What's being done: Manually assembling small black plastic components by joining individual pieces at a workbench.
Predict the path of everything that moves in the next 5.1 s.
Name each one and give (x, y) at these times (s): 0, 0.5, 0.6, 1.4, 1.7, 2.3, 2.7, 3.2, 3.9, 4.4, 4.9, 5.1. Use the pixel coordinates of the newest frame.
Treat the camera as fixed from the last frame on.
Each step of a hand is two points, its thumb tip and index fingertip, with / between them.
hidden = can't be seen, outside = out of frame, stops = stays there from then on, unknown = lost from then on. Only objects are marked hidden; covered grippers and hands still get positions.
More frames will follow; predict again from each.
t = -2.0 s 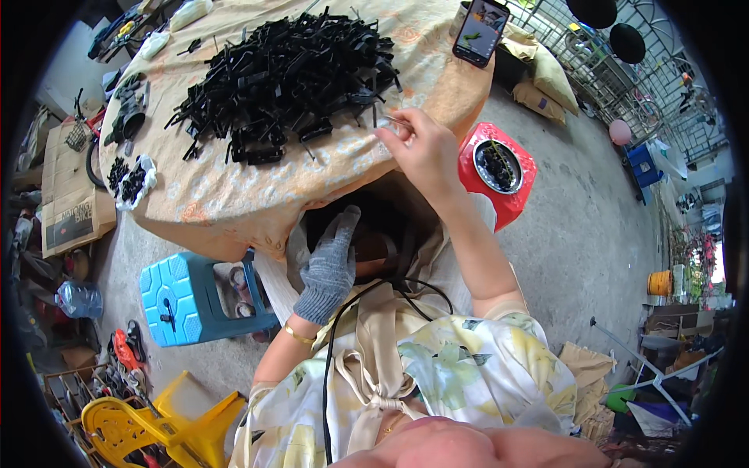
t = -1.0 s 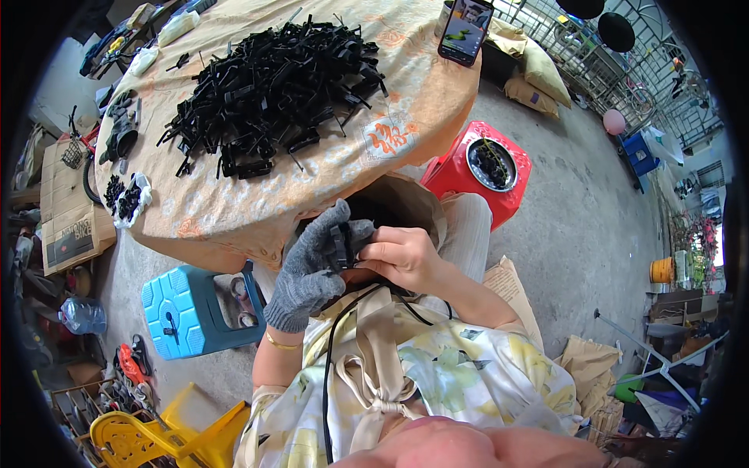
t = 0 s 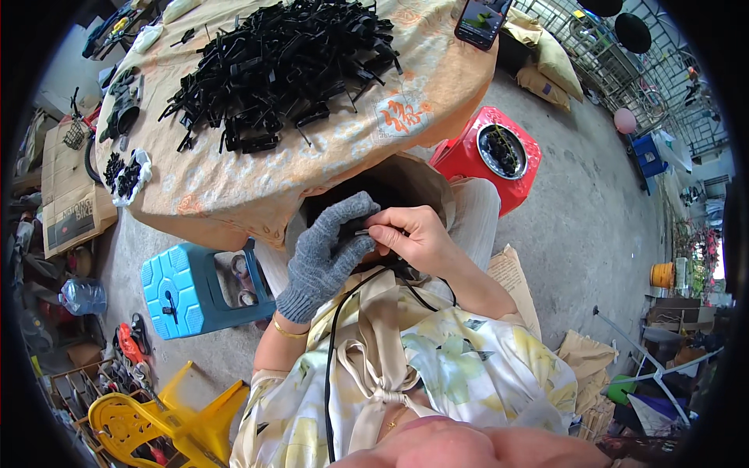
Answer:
small metal trimming blade: (363, 233) (366, 236) (365, 233) (373, 231) (377, 223) (405, 236) (381, 222) (374, 230) (378, 76) (398, 58) (391, 207) (386, 226)
black plastic part: (351, 229) (353, 232) (353, 228) (357, 236) (378, 231) (388, 253) (369, 221) (358, 241) hidden hidden hidden hidden
black plastic part: hidden hidden hidden hidden hidden hidden hidden hidden (366, 76) (380, 61) (351, 196) (354, 211)
left hand: (367, 242)/(360, 203) (370, 246)/(364, 209) (370, 243)/(363, 204) (371, 244)/(369, 216) (372, 245)/(368, 197) (382, 273)/(382, 247) (375, 234)/(365, 212) (371, 239)/(367, 214) (357, 232)/(350, 201) (364, 231)/(353, 199) (346, 224)/(339, 162) (351, 242)/(353, 170)
right hand: (372, 231)/(366, 231) (375, 237)/(369, 237) (375, 235)/(368, 235) (379, 229)/(372, 232) (370, 241)/(374, 219) (396, 250)/(394, 233) (392, 222)/(386, 220) (379, 229)/(376, 236) (383, 79)/(389, 70) (406, 66)/(407, 57) (381, 218)/(377, 202) (375, 235)/(372, 224)

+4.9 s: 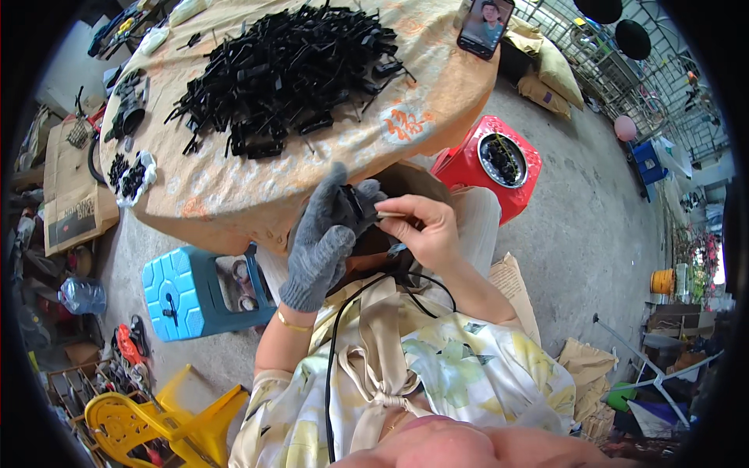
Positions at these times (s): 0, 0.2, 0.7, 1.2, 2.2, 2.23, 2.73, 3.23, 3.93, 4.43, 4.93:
small metal trimming blade: (391, 214) (386, 233) (399, 213) (368, 232) (382, 229) (385, 223) (397, 248) (374, 229) (382, 200) (409, 71) (383, 228)
black plastic part: (352, 204) (355, 218) (344, 218) (355, 230) (375, 247) (376, 248) (387, 257) (362, 225) hidden hidden hidden
black plastic part: (389, 69) (389, 69) (389, 69) (389, 69) (389, 69) (389, 69) (389, 69) (389, 69) (389, 69) (394, 66) (362, 227)
left hand: (347, 230)/(341, 170) (352, 248)/(354, 178) (358, 234)/(353, 195) (369, 239)/(360, 209) (372, 246)/(367, 206) (372, 244)/(367, 205) (380, 274)/(381, 256) (367, 237)/(357, 206) (363, 240)/(359, 218) (356, 237)/(346, 202) (383, 251)/(346, 193)
right hand: (381, 225)/(378, 209) (376, 242)/(373, 231) (405, 219)/(397, 212) (375, 231)/(368, 233) (376, 236)/(378, 219) (381, 231)/(382, 215) (396, 259)/(388, 246) (386, 227)/(381, 226) (388, 211)/(389, 200) (415, 73)/(416, 67) (385, 238)/(384, 233)

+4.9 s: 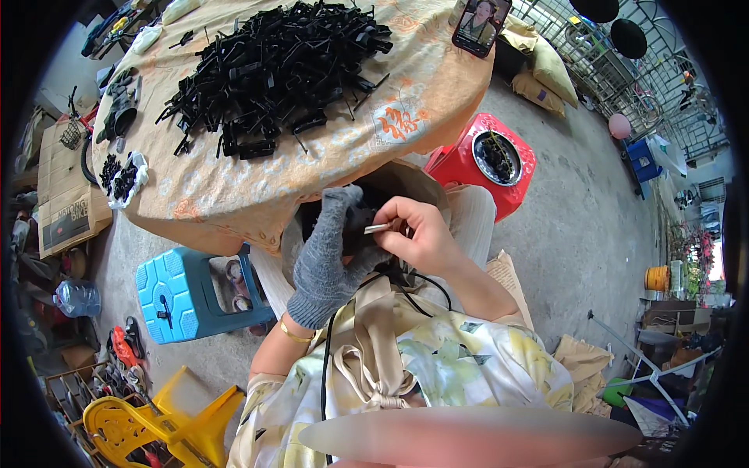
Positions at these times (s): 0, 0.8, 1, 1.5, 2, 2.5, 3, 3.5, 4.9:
small metal trimming blade: (378, 228) (375, 236) (384, 218) (364, 232) (372, 238) (382, 254) (374, 232) (367, 240) (376, 86)
black plastic part: (357, 227) (366, 235) (352, 224) (352, 229) (360, 236) (369, 242) (364, 240) (355, 235) hidden
left hand: (379, 251)/(341, 193) (379, 262)/(363, 205) (364, 238)/(345, 193) (359, 240)/(354, 210) (367, 244)/(370, 224) (350, 240)/(359, 205) (379, 255)/(370, 209) (370, 246)/(364, 211) (343, 233)/(329, 195)
right hand: (380, 238)/(379, 233) (377, 240)/(378, 239) (393, 220)/(383, 221) (374, 232)/(369, 233) (374, 236)/(370, 243) (384, 256)/(390, 247) (377, 237)/(378, 232) (376, 239)/(367, 241) (387, 89)/(383, 80)

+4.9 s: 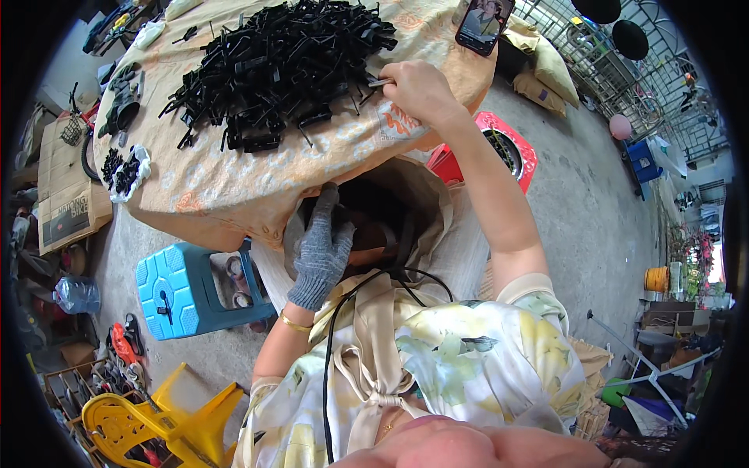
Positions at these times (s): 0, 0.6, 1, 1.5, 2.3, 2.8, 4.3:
small metal trimming blade: (380, 82) (380, 237) (389, 232) (363, 223) (383, 240) (380, 228) (356, 95)
black plastic part: (373, 81) (362, 215) (339, 216) (348, 225) (339, 215) (360, 237) hidden
left hand: (346, 227)/(332, 190) (371, 251)/(353, 178) (356, 228)/(344, 185) (365, 233)/(353, 204) (331, 225)/(337, 192) (380, 256)/(367, 210) (354, 235)/(346, 194)
right hand: (391, 84)/(387, 76) (375, 243)/(375, 232) (387, 238)/(384, 225) (375, 222)/(370, 225) (379, 249)/(382, 231) (372, 236)/(377, 228) (365, 94)/(367, 90)

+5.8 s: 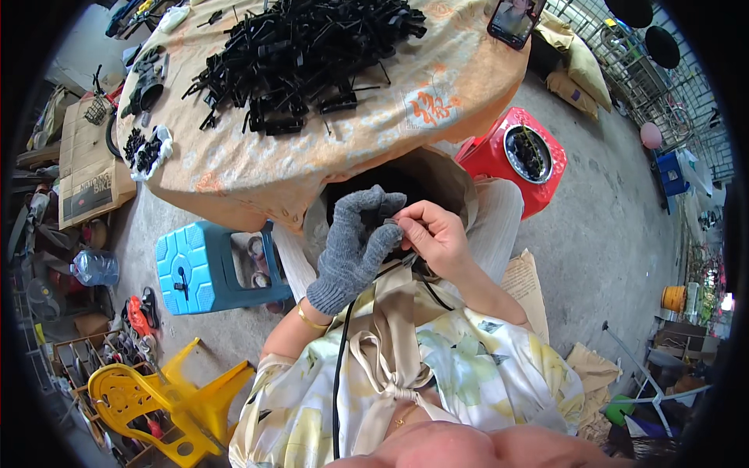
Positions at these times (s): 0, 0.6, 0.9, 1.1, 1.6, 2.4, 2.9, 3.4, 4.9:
small metal trimming blade: (391, 222) (385, 222) (391, 229) (415, 227) (407, 225) (393, 218) (404, 148) (365, 71) (398, 215)
black plastic part: (373, 219) (372, 229) (378, 231) (365, 205) (392, 230) (378, 216) hidden hidden hidden
black plastic part: (337, 103) (337, 103) (337, 103) (337, 103) (337, 103) (337, 103) (337, 103) (344, 72) (383, 209)
left hand: (394, 231)/(380, 198) (385, 230)/(382, 207) (391, 238)/(391, 211) (364, 216)/(370, 183) (404, 251)/(400, 199) (398, 229)/(394, 199) (380, 223)/(379, 191) (369, 223)/(374, 208) (402, 226)/(393, 188)
right hand: (402, 222)/(395, 223) (390, 221)/(385, 228) (396, 228)/(396, 230) (404, 235)/(412, 225) (392, 236)/(406, 223) (403, 219)/(394, 222) (401, 150)/(400, 140) (376, 80)/(379, 79) (411, 216)/(399, 213)

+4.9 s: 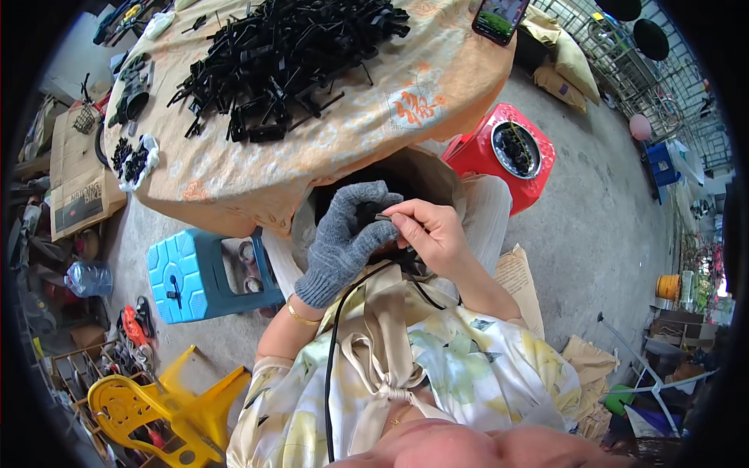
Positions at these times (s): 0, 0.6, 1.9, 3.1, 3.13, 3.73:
small metal trimming blade: (384, 218) (379, 226) (411, 221) (380, 223) (379, 222) (334, 104)
black plastic part: (369, 213) (366, 221) (402, 240) (362, 230) (361, 229) hidden
left hand: (389, 228)/(378, 191) (386, 233)/(380, 200) (378, 266)/(390, 220) (382, 236)/(374, 207) (381, 235)/(374, 208) (364, 218)/(357, 183)
right hand: (397, 219)/(385, 216) (390, 225)/(381, 226) (411, 223)/(401, 213) (389, 225)/(384, 226) (388, 225)/(382, 227) (344, 112)/(342, 97)

